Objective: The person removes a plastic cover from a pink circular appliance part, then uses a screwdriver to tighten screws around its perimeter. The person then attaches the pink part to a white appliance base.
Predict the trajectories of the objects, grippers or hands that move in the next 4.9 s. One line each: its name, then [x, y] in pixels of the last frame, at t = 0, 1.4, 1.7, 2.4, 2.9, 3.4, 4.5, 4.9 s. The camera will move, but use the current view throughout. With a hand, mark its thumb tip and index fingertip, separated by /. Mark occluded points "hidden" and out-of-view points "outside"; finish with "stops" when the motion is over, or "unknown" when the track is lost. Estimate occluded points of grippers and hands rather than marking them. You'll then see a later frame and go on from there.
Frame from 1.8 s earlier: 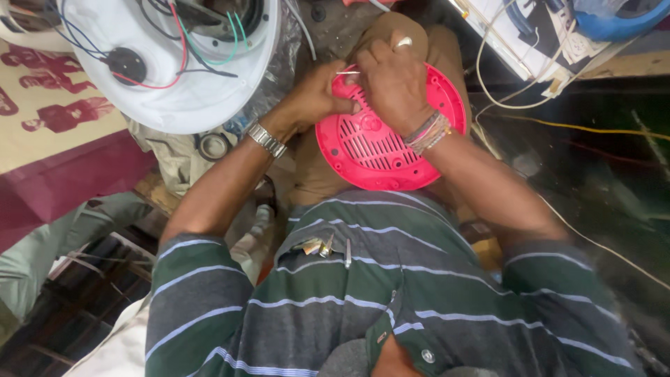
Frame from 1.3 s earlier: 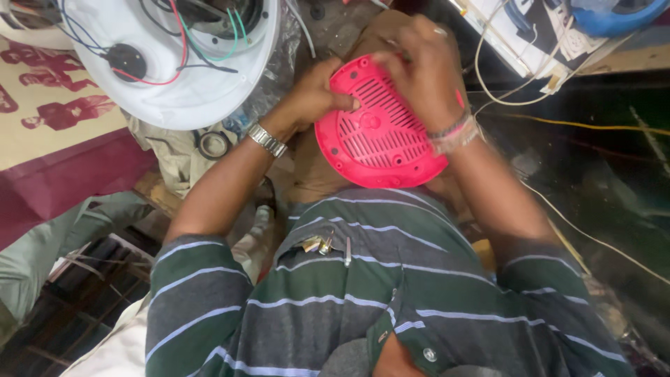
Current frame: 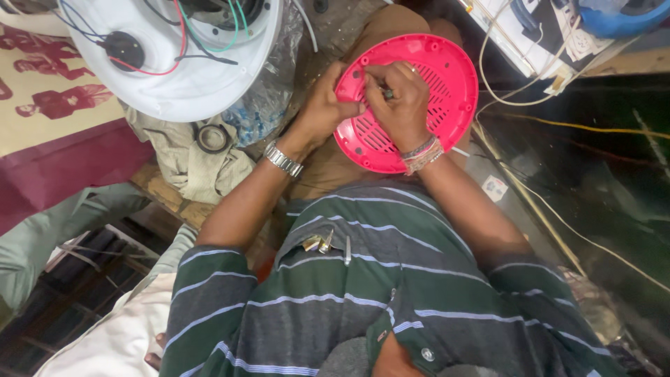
pink round vented cover: [406, 104] [377, 109] [377, 114] [373, 105] [377, 54] [380, 100] [414, 108] [408, 98]
black rubber foot: hidden hidden hidden [477, 89] [538, 94] [403, 79] [386, 102] [367, 96]
left hand: [362, 108]/[360, 75] [331, 74]/[334, 74] [329, 82]/[335, 71] [435, 157]/[411, 75] [337, 85]/[309, 6] [358, 52]/[364, 33] [386, 119]/[386, 58] [366, 102]/[371, 56]
right hand: [365, 80]/[365, 72] outside [329, 2]/outside [494, 85]/[465, 89] [511, 91]/[535, 64] [398, 88]/[402, 75] [393, 107]/[389, 95] unknown

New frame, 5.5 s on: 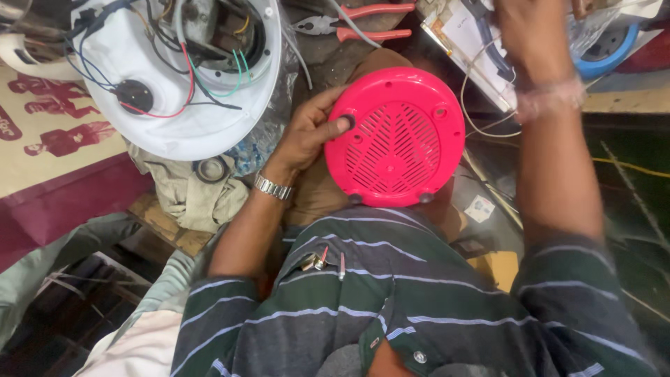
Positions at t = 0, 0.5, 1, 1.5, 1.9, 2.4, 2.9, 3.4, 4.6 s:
pink round vented cover: [395, 137] [417, 142] [428, 135] [435, 124] [429, 119] [404, 62] [408, 58] [408, 57] [460, 62]
green-handled screwdriver: hidden [421, 150] [419, 159] [406, 140] [412, 139] [478, 133] [442, 120] [439, 120] [460, 105]
black rubber foot: [348, 121] [365, 134] [368, 133] [379, 127] [388, 126] [377, 96] [374, 100] [373, 99] [422, 100]
left hand: [345, 125]/[355, 89] [363, 138]/[374, 98] [367, 139]/[377, 94] [378, 135]/[380, 87] [391, 130]/[387, 85] [371, 100]/[369, 38] [368, 105]/[375, 45] [372, 104]/[374, 45] [420, 107]/[442, 45]
right hand: [506, 2]/outside [410, 151]/[408, 133] [408, 159]/[405, 144] [401, 160]/[397, 136] [413, 158]/[410, 132] [450, 139]/[453, 111] [417, 118]/[415, 97] [419, 119]/[414, 101] [467, 123]/[465, 94]

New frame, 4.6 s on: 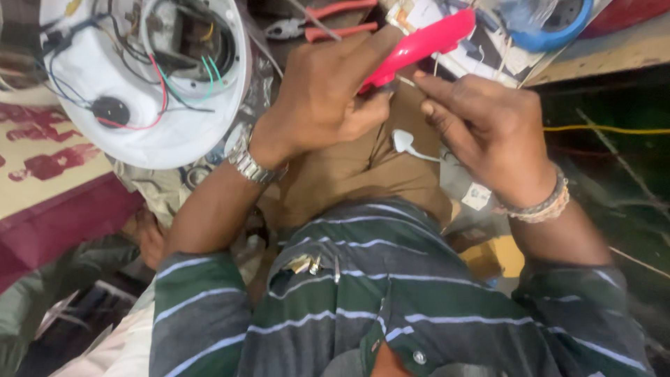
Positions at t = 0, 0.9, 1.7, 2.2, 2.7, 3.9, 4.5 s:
pink round vented cover: [417, 48] [403, 48] [443, 75] [385, 121] [380, 136] stops
green-handled screwdriver: [423, 90] [405, 89] [440, 155] [374, 121] [366, 115] [367, 116] [364, 105]
black rubber foot: [385, 89] hidden hidden [344, 97] [347, 105] [349, 108] hidden
left hand: [386, 97]/[396, 33] [381, 85]/[384, 19] [377, 92]/[364, 19] [335, 115]/[344, 89] [342, 131]/[351, 101] [341, 125]/[345, 84] [338, 122]/[352, 97]
right hand: [432, 107]/[425, 79] [400, 92]/[388, 70] [429, 161]/[450, 142] [356, 136]/[358, 117] [342, 114]/[353, 102] [352, 115]/[352, 102] [349, 101]/[357, 100]

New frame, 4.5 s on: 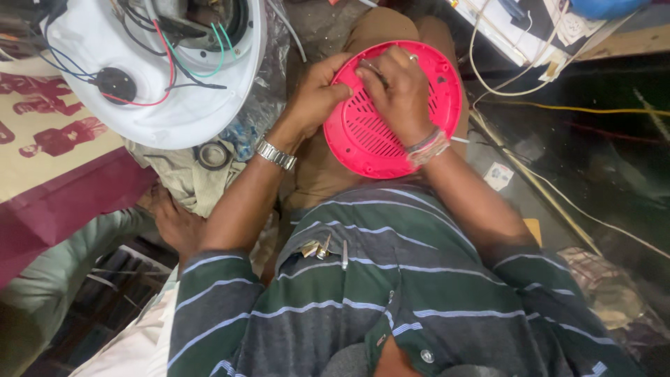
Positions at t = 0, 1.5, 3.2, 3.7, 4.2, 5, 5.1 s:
pink round vented cover: [393, 110] [377, 114] [377, 114] [377, 114] [384, 108] outside [448, 6]
green-handled screwdriver: [378, 73] hidden hidden hidden hidden outside outside
left hand: [349, 91]/[364, 63] [343, 30]/outside outside [375, 15]/outside [322, 86]/[328, 81] [379, 106]/[361, 20] [378, 90]/[378, 53]
right hand: [361, 68]/[370, 67] outside outside unknown

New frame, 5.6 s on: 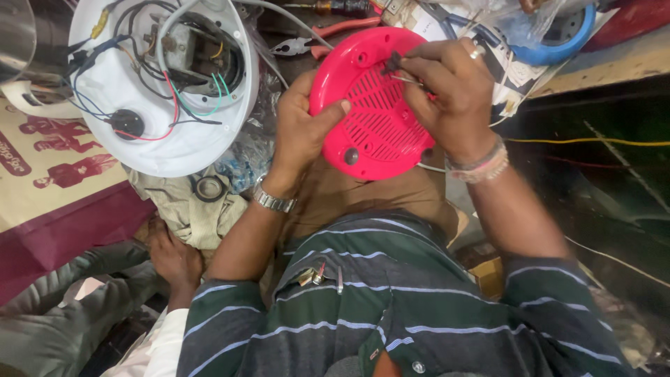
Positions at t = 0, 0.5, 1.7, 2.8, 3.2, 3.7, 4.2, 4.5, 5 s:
pink round vented cover: [379, 104] [380, 119] [370, 142] [381, 83] [378, 94] [347, 62] [353, 65] [350, 59] [345, 65]
green-handled screwdriver: [421, 86] [390, 104] [419, 105] [379, 130] [358, 121] [431, 134] [402, 114] [402, 108] [401, 96]
black rubber foot: [351, 157] [356, 164] [318, 177] [333, 143] [327, 150] hidden hidden hidden hidden
black rubber foot: [393, 64] [373, 71] [354, 133] [325, 108] [332, 113] [329, 94] [335, 92] [332, 87] [323, 87]
left hand: [347, 103]/[342, 74] [352, 111]/[348, 88] [350, 139]/[350, 101] [326, 115]/[318, 72] [332, 118]/[320, 71] [319, 90]/[304, 39] [332, 96]/[321, 45] [331, 90]/[321, 36] [324, 78]/[311, 26]
right hand: [415, 82]/[413, 73] [391, 91]/[385, 73] [389, 127]/[393, 89] [368, 130]/[357, 112] [354, 133]/[339, 111] [403, 137]/[393, 110] [379, 112]/[368, 88] [363, 106]/[344, 80] [391, 113]/[375, 81]

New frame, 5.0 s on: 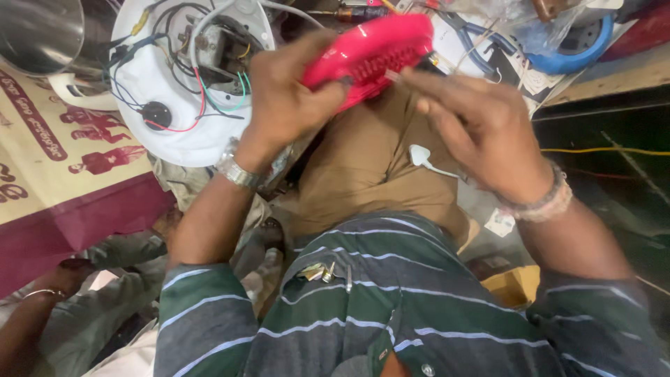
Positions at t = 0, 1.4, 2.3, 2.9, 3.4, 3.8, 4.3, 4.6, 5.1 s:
pink round vented cover: [368, 59] [408, 114] [370, 138] [373, 144] stops
green-handled screwdriver: [421, 91] [482, 121] [372, 115] [363, 117] [372, 108] [365, 93] [357, 109] [355, 116] [376, 108]
black rubber foot: [344, 82] [378, 125] [345, 100] hidden hidden hidden hidden hidden [351, 105]
left hand: [346, 73]/[336, 22] [376, 125]/[397, 78] [341, 128]/[343, 103] [346, 131]/[350, 107] [348, 129]/[352, 108] [348, 129]/[352, 106] [352, 129]/[352, 106] [348, 134]/[352, 110] [353, 133]/[353, 104]
right hand: [410, 108]/[396, 75] [446, 148]/[446, 109] [353, 110]/[359, 95] [351, 112]/[362, 112] [352, 110]/[359, 98] [355, 94]/[365, 87] [351, 110]/[355, 102] [349, 116]/[358, 112] [353, 111]/[366, 94]

